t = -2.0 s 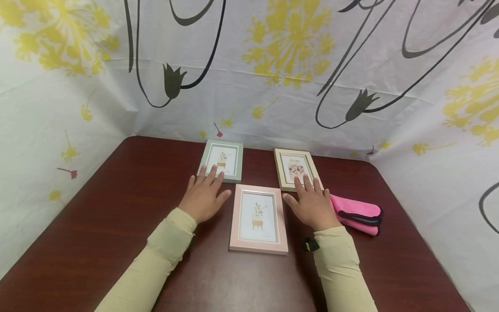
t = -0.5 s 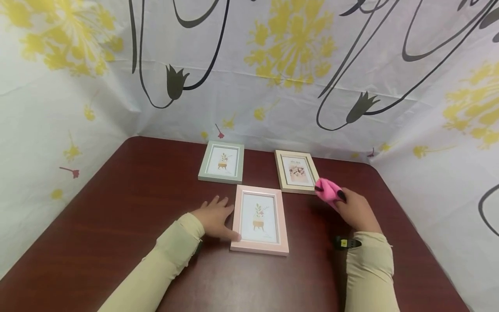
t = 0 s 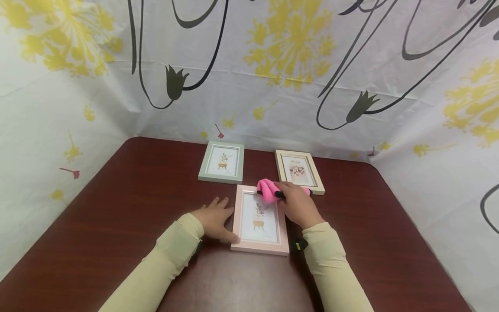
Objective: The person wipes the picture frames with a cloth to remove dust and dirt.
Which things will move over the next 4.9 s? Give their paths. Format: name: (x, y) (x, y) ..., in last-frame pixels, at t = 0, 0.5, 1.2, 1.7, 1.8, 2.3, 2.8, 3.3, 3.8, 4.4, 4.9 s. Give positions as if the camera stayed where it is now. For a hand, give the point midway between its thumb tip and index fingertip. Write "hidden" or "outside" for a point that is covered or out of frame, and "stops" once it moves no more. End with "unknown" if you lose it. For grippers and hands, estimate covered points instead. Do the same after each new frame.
pink cloth with black trim: (277, 192) (276, 198) (277, 221) (278, 228) (277, 226) (274, 200) (276, 216) (277, 226) (273, 200) (275, 219) (272, 222)
right hand: (281, 191) (276, 200) (279, 225) (279, 232) (278, 228) (275, 201) (277, 218) (276, 227) (275, 200) (277, 220) (274, 227)

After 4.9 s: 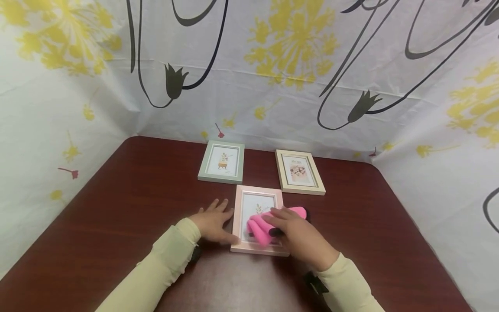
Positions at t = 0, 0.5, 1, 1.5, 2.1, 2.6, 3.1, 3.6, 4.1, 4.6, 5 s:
pink cloth with black trim: (273, 224) (255, 232) (277, 230) (257, 236) (286, 231) (255, 238) (276, 237) (277, 185) (268, 190) (246, 190) (277, 188)
right hand: (274, 228) (254, 239) (277, 236) (257, 242) (284, 235) (255, 243) (276, 241) (279, 188) (266, 191) (247, 191) (277, 188)

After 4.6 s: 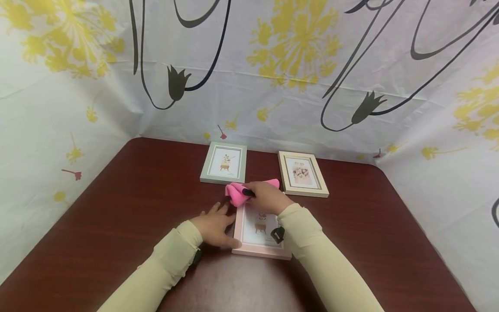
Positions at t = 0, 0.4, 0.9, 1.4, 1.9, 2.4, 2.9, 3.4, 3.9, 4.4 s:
pink cloth with black trim: (249, 192) (280, 190) (246, 191) (275, 190) (253, 191) (255, 201) (254, 222) (254, 192) (254, 221) (257, 197)
right hand: (249, 193) (280, 190) (247, 192) (274, 190) (251, 192) (254, 207) (252, 226) (254, 193) (252, 223) (256, 203)

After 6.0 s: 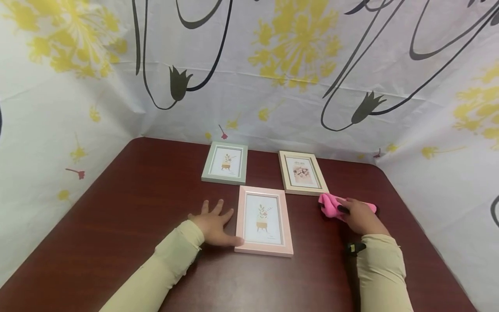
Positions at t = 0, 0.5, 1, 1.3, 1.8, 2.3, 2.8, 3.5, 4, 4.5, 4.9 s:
pink picture frame: (264, 220) (264, 220) (263, 220) (254, 220) (191, 223) (151, 191) (152, 182) (153, 169) stops
mint green picture frame: (226, 163) (226, 163) (226, 163) (226, 163) (226, 163) (226, 163) (226, 163) (226, 163) (227, 163) (237, 189) (248, 221)

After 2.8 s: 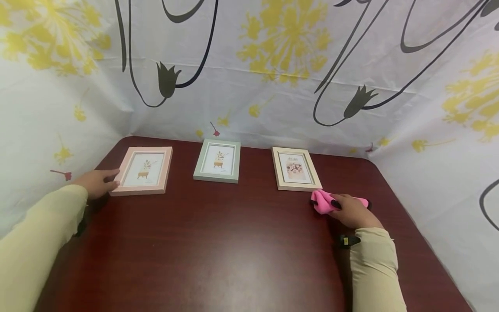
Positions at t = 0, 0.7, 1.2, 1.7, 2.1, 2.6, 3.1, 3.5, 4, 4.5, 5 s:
pink cloth with black trim: (336, 202) (336, 203) (337, 202) (337, 202) (336, 202) (336, 202) (337, 201) (328, 183) (283, 186) (267, 198) (267, 197)
pink picture frame: (141, 182) (142, 168) stops
mint green picture frame: (218, 160) (218, 160) (219, 161) (229, 187) (240, 220) stops
right hand: (334, 205) (333, 204) (333, 203) (333, 204) (334, 204) (334, 204) (336, 203) (336, 187) (290, 185) (270, 198) (270, 197)

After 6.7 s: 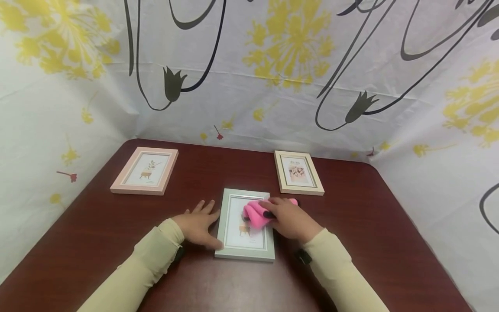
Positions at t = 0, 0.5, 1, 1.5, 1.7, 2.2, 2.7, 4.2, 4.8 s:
pink cloth with black trim: (265, 211) (268, 235) (266, 196) (264, 229) (266, 240) (259, 194) (250, 195) (236, 192) (252, 193)
right hand: (268, 212) (269, 233) (269, 198) (267, 228) (268, 238) (262, 196) (249, 194) (240, 193) (251, 197)

